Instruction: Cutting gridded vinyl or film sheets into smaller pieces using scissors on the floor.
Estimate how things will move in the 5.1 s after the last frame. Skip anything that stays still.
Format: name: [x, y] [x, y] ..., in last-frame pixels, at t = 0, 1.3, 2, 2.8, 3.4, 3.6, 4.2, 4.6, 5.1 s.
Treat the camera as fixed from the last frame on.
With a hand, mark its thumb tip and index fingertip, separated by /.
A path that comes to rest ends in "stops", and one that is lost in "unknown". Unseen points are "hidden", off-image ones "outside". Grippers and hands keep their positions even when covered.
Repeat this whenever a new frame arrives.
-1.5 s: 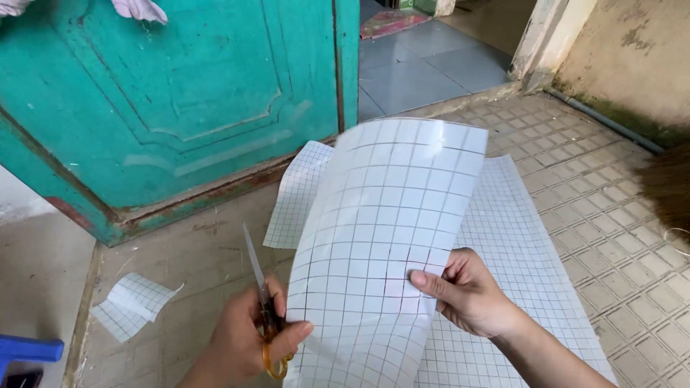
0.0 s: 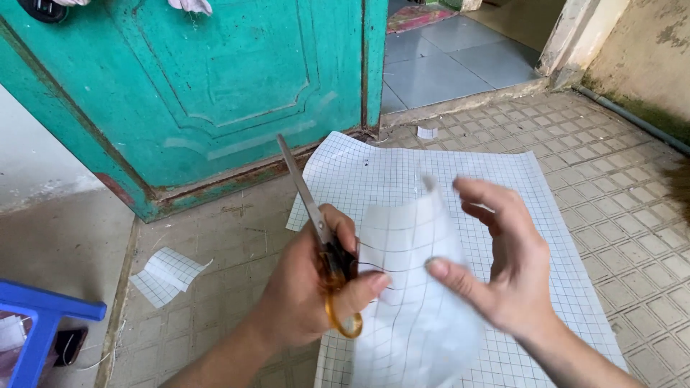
orange-handled scissors: [330, 254] [297, 241] [299, 238] [300, 234] [310, 233] [326, 237] [333, 274] [317, 245] [293, 295]
gridded vinyl piece: [412, 289] [414, 264] [404, 292] [428, 288] [406, 289] [388, 287] [389, 317] [421, 304] [448, 267]
left hand: [377, 285]/[352, 255] [348, 255]/[319, 229] [351, 255]/[322, 226] [347, 253]/[329, 228] [354, 250]/[348, 230] [366, 263]/[360, 248] [352, 313]/[361, 281] [345, 266]/[345, 243] [307, 331]/[317, 305]
right hand: [429, 264]/[457, 186] [454, 248]/[450, 234] [458, 247]/[458, 236] [476, 270]/[482, 258] [442, 335]/[433, 290] [419, 352]/[406, 315] [426, 332]/[435, 318] [435, 277]/[435, 257] [482, 238]/[485, 233]

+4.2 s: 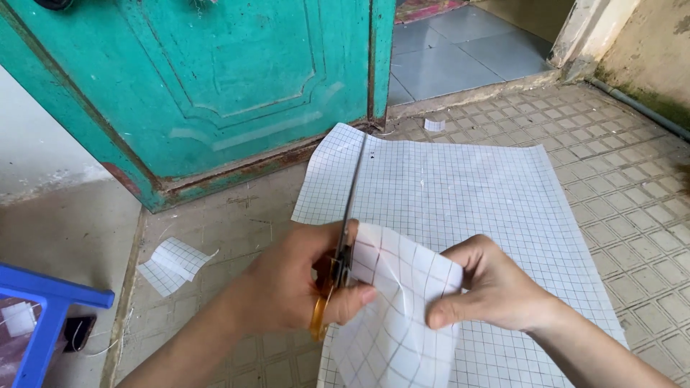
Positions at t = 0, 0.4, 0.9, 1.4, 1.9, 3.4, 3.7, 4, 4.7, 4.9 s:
orange-handled scissors: [341, 263] [324, 233] [298, 284] [309, 326] [330, 330] [326, 325] [328, 324] stops
gridded vinyl piece: [397, 307] [429, 295] [457, 258] [444, 251] stops
left hand: [360, 302]/[369, 271] [352, 255]/[352, 232] [313, 319]/[322, 294] [306, 358]/[314, 347] [320, 370]/[329, 354] [327, 365]/[331, 348] [325, 361]/[332, 344] [327, 359]/[334, 342] stops
right hand: [434, 323]/[443, 309] [444, 268]/[444, 247] [492, 229]/[496, 224] [485, 231]/[494, 229] [478, 233]/[489, 232] [477, 238]/[488, 236] stops

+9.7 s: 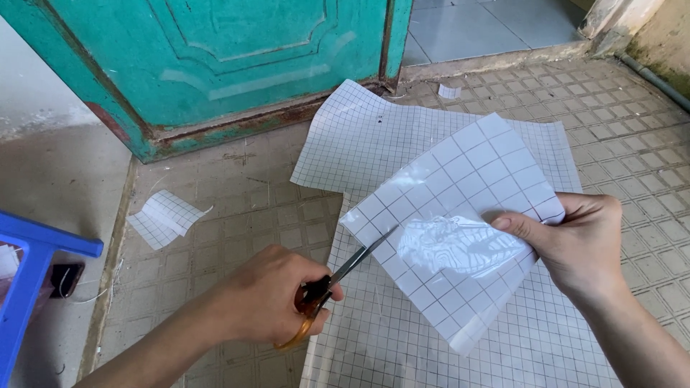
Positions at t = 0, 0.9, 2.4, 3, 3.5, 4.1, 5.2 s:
gridded vinyl piece: [455, 227] [451, 230] [438, 241] [437, 240] [429, 246] [432, 250] [416, 259]
left hand: [321, 323]/[332, 306] [317, 322]/[325, 307] [323, 317]/[327, 303] [321, 321]/[329, 303] [322, 315]/[328, 302] [317, 321]/[328, 307] [305, 311]/[316, 307]
right hand: [502, 221]/[510, 220] [497, 226]/[505, 217] [485, 235]/[496, 231] [482, 237]/[493, 228] [474, 242]/[484, 235] [481, 242]/[473, 231] [454, 256]/[450, 245]

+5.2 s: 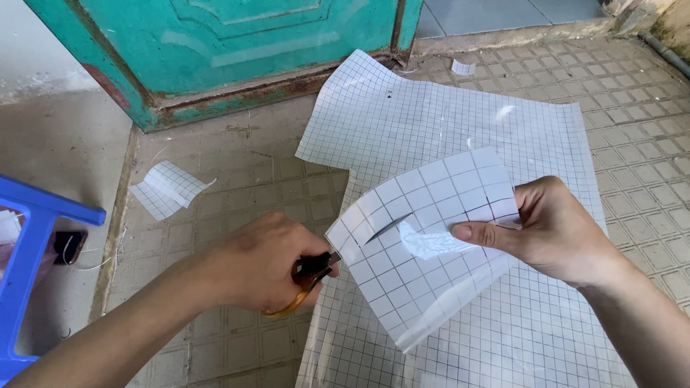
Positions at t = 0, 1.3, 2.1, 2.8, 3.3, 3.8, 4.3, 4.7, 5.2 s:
gridded vinyl piece: [426, 239] [410, 237] [401, 240] [397, 235] [396, 234] [394, 232] [383, 236] [388, 235] [389, 236]
left hand: [310, 288]/[321, 284] [308, 287]/[300, 293] [304, 279]/[285, 285] [319, 283]/[295, 269] [316, 280]/[296, 276] [319, 288]/[304, 268] [313, 329]/[313, 280] [339, 311]/[323, 275] [335, 278]/[330, 292]
right hand: [467, 237]/[463, 226] [455, 230]/[448, 222] [447, 232]/[444, 229] [442, 231]/[436, 225] [438, 229]/[434, 227] [435, 232]/[427, 223] [429, 233]/[423, 228] [431, 233]/[428, 230] [430, 233]/[428, 232]

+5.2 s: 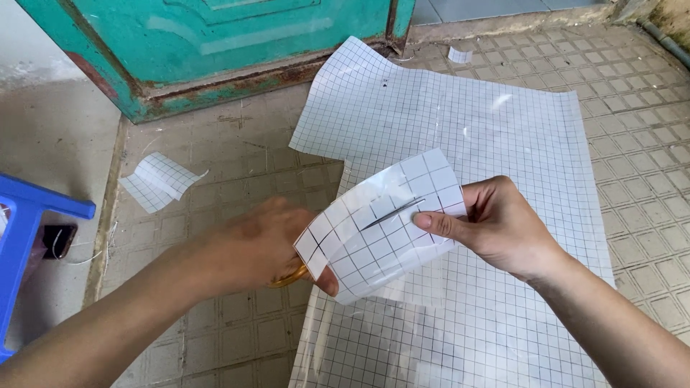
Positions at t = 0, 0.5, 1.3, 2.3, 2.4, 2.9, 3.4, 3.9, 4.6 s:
orange-handled scissors: [328, 246] [332, 247] [341, 242] [349, 238] [350, 238] [359, 233] [363, 230] [362, 230] [292, 183]
gridded vinyl piece: [383, 228] [381, 228] [380, 230] [379, 235] [379, 234] [380, 237] [381, 237] [379, 238] [399, 227]
left hand: [328, 272]/[323, 286] [334, 292]/[323, 256] [345, 289]/[330, 244] [338, 287]/[326, 243] [335, 287]/[326, 240] [342, 286]/[337, 236] [343, 284]/[336, 233] [344, 281]/[332, 237] [319, 199]/[323, 198]
right hand: [425, 224]/[423, 224] [421, 227]/[416, 223] [418, 229]/[416, 228] [411, 231]/[412, 233] [411, 231]/[409, 229] [411, 230]/[411, 228] [406, 229]/[402, 224] [405, 231]/[402, 226] [437, 200]/[431, 207]

